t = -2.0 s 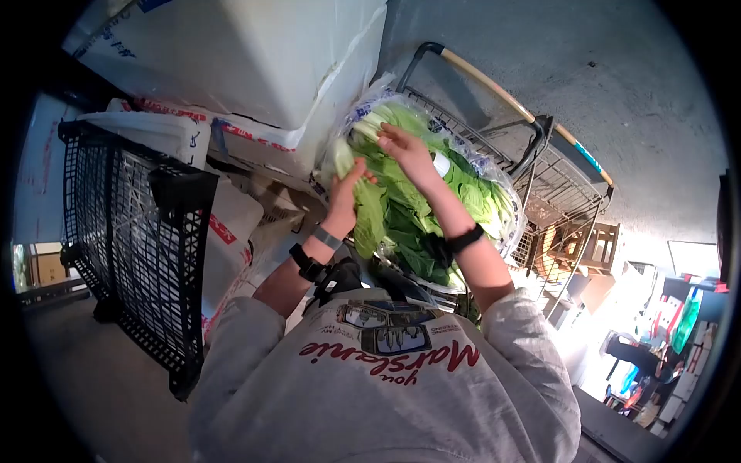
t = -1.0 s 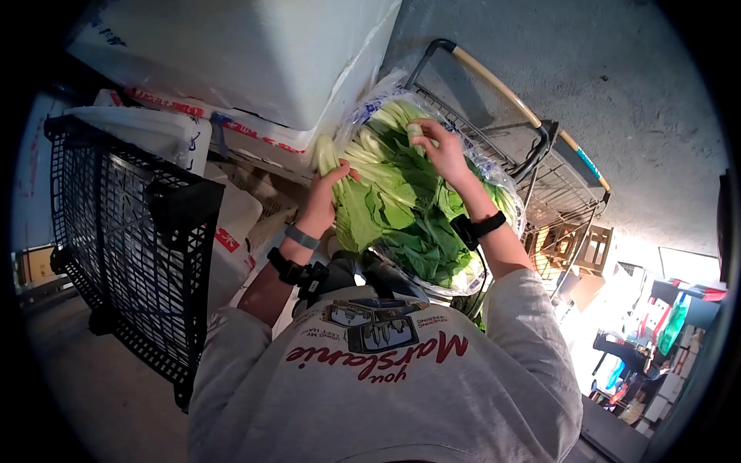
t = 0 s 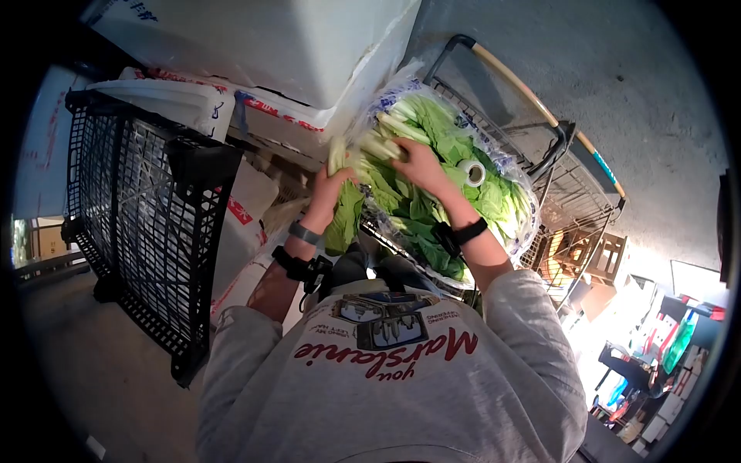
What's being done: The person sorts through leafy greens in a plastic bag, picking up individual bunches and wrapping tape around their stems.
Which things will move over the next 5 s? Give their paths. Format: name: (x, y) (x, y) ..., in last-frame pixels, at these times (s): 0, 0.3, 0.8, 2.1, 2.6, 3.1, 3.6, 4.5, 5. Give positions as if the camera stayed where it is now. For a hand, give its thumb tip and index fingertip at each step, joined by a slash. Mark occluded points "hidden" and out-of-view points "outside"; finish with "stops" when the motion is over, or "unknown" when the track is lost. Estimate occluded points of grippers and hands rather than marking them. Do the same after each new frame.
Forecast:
bunch of leafy greens: (344, 197) (379, 189) (386, 204) (333, 217) (324, 227) (387, 221) (375, 223) (340, 231) (350, 226)
left hand: (351, 167)/(349, 154) (392, 163)/(386, 150) (398, 184)/(392, 161) (340, 192)/(335, 180) (328, 202)/(322, 191) (379, 196)/(381, 169) (361, 187)/(375, 183) (328, 200)/(335, 184) (339, 194)/(348, 181)
right hand: (393, 159)/(395, 137) (403, 169)/(411, 143) (398, 168)/(401, 149) (346, 178)/(344, 154) (390, 171)/(382, 143) (393, 175)/(403, 137) (390, 159)/(385, 148) (411, 154)/(399, 133) (460, 177)/(449, 159)

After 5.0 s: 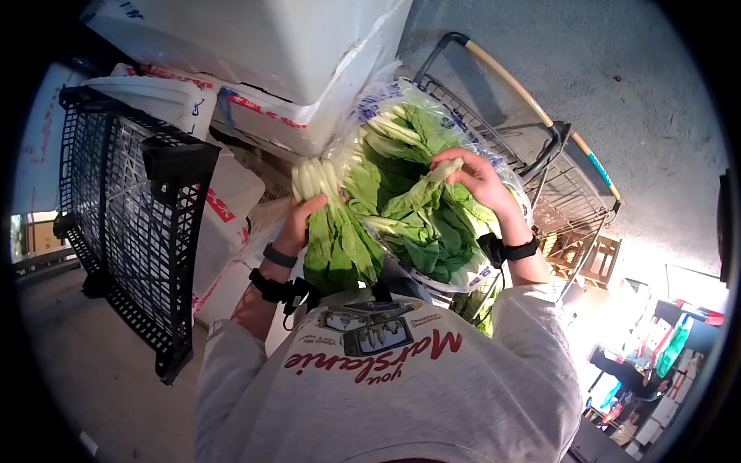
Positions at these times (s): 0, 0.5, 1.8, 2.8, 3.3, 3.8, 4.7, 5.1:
bunch of leafy greens: (332, 226) (363, 219) (407, 216) (426, 227) (409, 217) (419, 225) (437, 234) (437, 238)
left hand: (321, 192)/(332, 179) (350, 188)/(370, 172) (399, 180)/(404, 160) (435, 197)/(448, 201) (411, 184)/(428, 188) (419, 194)/(434, 197) (445, 246)/(443, 201) (447, 223)/(438, 194)
right hand: (447, 176)/(435, 157) (409, 167)/(404, 140) (408, 182)/(453, 143) (473, 190)/(469, 173) (510, 233)/(518, 224) (540, 234)/(541, 226) (449, 206)/(481, 158) (458, 192)/(472, 166)

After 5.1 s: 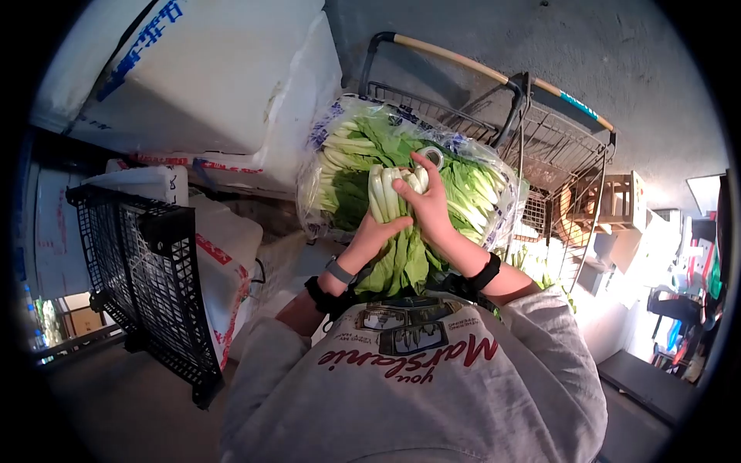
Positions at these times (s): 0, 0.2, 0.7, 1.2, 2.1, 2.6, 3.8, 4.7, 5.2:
bunch of leafy greens: (398, 229) (401, 227) (366, 214) (345, 218) (383, 236) (377, 231) (371, 226) (373, 231) (374, 232)
roll of clear tape: (430, 159) (430, 159) (426, 158) (439, 159) (423, 186) (407, 187) (407, 180) hidden hidden
left hand: (405, 212)/(395, 188) (416, 215)/(404, 186) (352, 199)/(360, 189) (326, 199)/(347, 182) (368, 217)/(398, 195) (358, 201)/(393, 194) (354, 188)/(389, 184) (369, 209)/(382, 191) (371, 209)/(380, 195)
right hand: (394, 180)/(409, 151) (427, 157)/(421, 144) (437, 157)/(436, 142) (450, 149)/(444, 152) (448, 171)/(444, 169) (410, 201)/(415, 172) (411, 197)/(422, 187) (407, 194)/(408, 193) (400, 194)/(405, 186)

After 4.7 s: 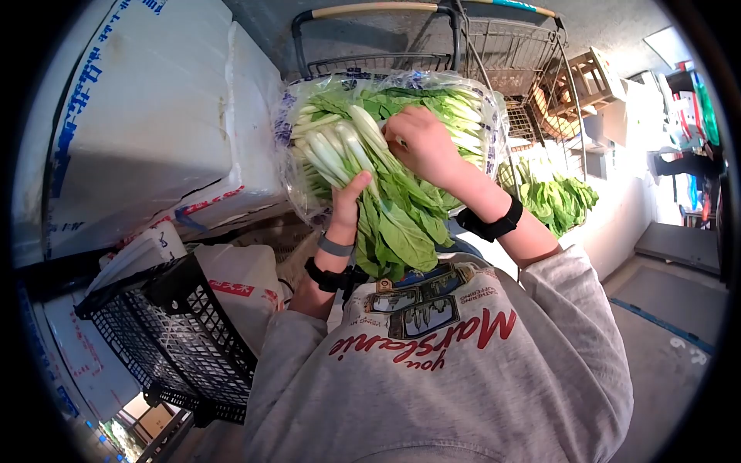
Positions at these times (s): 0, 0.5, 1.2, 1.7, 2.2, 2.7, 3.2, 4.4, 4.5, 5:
bunch of leafy greens: (377, 191) (379, 193) (372, 193) (389, 196) (435, 179) (432, 180) (430, 179) (427, 173) (414, 180) (398, 204)
roll of clear tape: hidden hidden (388, 139) (434, 148) (459, 138) (462, 143) (460, 148) (448, 148) stops
left hand: (364, 170)/(369, 149) (366, 171)/(369, 156) (350, 165)/(378, 152) (368, 164)/(395, 153) (425, 141)/(442, 145) (423, 146)/(435, 152) (416, 148)/(426, 151) (405, 160)/(414, 152) (394, 169)/(397, 157) (377, 187)/(375, 164)
right hand: (396, 137)/(396, 134) (389, 143)/(389, 132) (390, 148)/(392, 135) (449, 146)/(447, 146) (468, 148)/(465, 138) (470, 148)/(468, 141) (465, 151)/(463, 148) (427, 151)/(421, 124) (418, 156)/(406, 128) (402, 175)/(372, 154)

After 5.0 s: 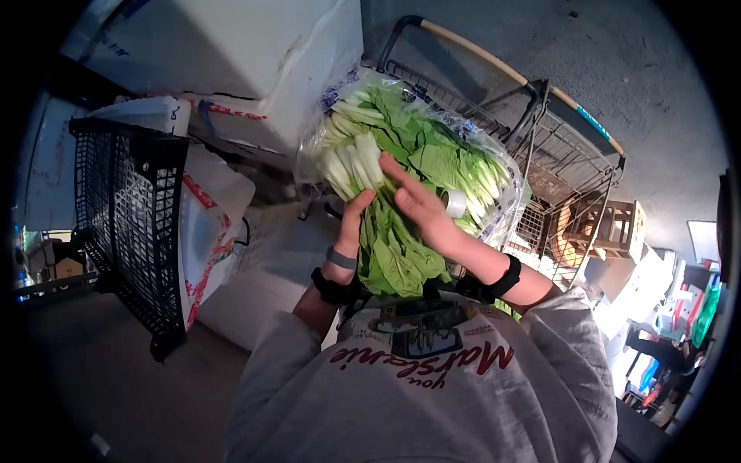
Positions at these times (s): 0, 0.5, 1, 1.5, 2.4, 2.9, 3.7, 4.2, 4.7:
bunch of leafy greens: (377, 214) (420, 222) (428, 233) (352, 248) (411, 221) (410, 222) (414, 210) (441, 210) (449, 227)
roll of clear tape: (454, 204) (453, 204) (453, 203) (452, 203) hidden hidden (463, 205) (506, 211) (510, 203)
left hand: (370, 189)/(382, 171) (427, 209)/(419, 178) (422, 215)/(433, 191) (331, 235)/(341, 210) (417, 204)/(425, 190) (425, 205)/(429, 196) (432, 189)/(436, 183) (455, 211)/(451, 184) (462, 246)/(476, 210)
right hand: (395, 190)/(383, 158) (442, 209)/(448, 203) (460, 224)/(461, 212) (468, 224)/(477, 193) (448, 196)/(451, 167) (446, 201)/(456, 164) (461, 222)/(464, 167) (500, 222)/(493, 212) (528, 191)/(516, 182)

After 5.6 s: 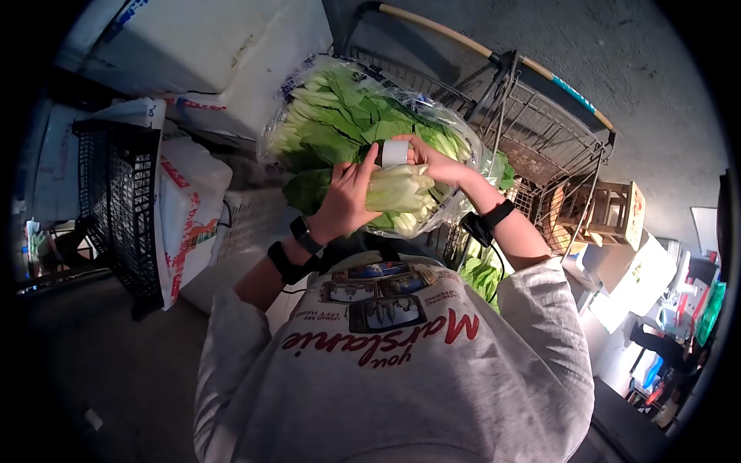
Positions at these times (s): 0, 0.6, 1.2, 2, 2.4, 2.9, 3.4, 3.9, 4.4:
bunch of leafy greens: (368, 189) (390, 184) (378, 198) (343, 195) (309, 150) (335, 161) (312, 180) (305, 149) (337, 167)
roll of clear tape: (394, 154) (414, 213) (409, 194) (369, 157) (396, 192) (326, 117) (344, 142) (359, 180) (378, 130)
left hand: (379, 206)/(377, 144) (396, 191)/(402, 156) (383, 208)/(384, 172) (339, 218)/(335, 175) (313, 164)/(300, 133) (333, 180)/(333, 143) (308, 197)/(314, 160) (302, 171)/(301, 132) (330, 186)/(347, 148)
right hand: (404, 174)/(390, 139) (402, 221)/(401, 198) (408, 201)/(396, 182) (383, 192)/(371, 139) (390, 205)/(390, 160) (332, 94)/(320, 85) (355, 163)/(343, 121) (357, 190)/(365, 141) (401, 114)/(376, 100)

